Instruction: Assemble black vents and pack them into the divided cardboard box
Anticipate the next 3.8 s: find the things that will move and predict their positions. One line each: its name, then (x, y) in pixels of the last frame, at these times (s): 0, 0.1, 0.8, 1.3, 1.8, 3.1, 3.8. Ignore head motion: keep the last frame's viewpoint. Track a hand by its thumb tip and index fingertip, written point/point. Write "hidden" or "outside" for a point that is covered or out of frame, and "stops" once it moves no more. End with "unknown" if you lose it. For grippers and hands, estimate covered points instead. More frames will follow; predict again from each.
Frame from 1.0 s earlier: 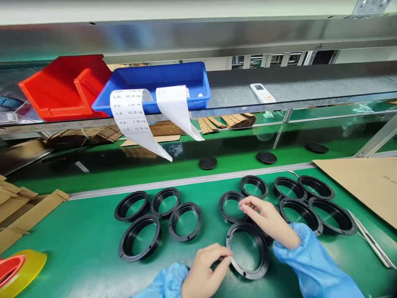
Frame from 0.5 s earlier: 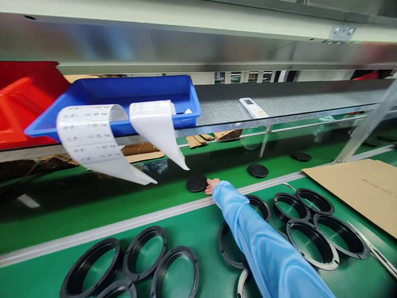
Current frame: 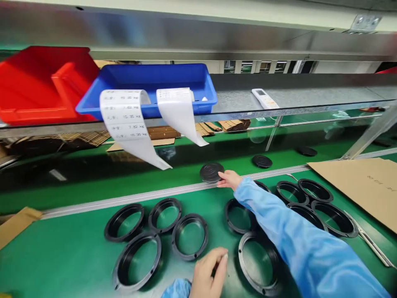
round black louvered vent: (212, 172) (218, 182) (225, 282) outside (240, 293) outside (255, 264)
right hand: (215, 171)/(215, 175) (223, 182)/(225, 188) (262, 281)/(252, 276) (259, 293)/(241, 271) (268, 287)/(244, 274) outside/(247, 275) outside/(253, 242)

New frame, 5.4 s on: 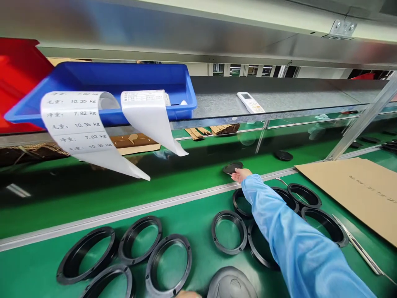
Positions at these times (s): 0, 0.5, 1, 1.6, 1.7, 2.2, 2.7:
round black louvered vent: (233, 168) outside hidden hidden hidden hidden outside
right hand: (232, 162)/(232, 166) outside outside outside outside outside outside/(217, 253)

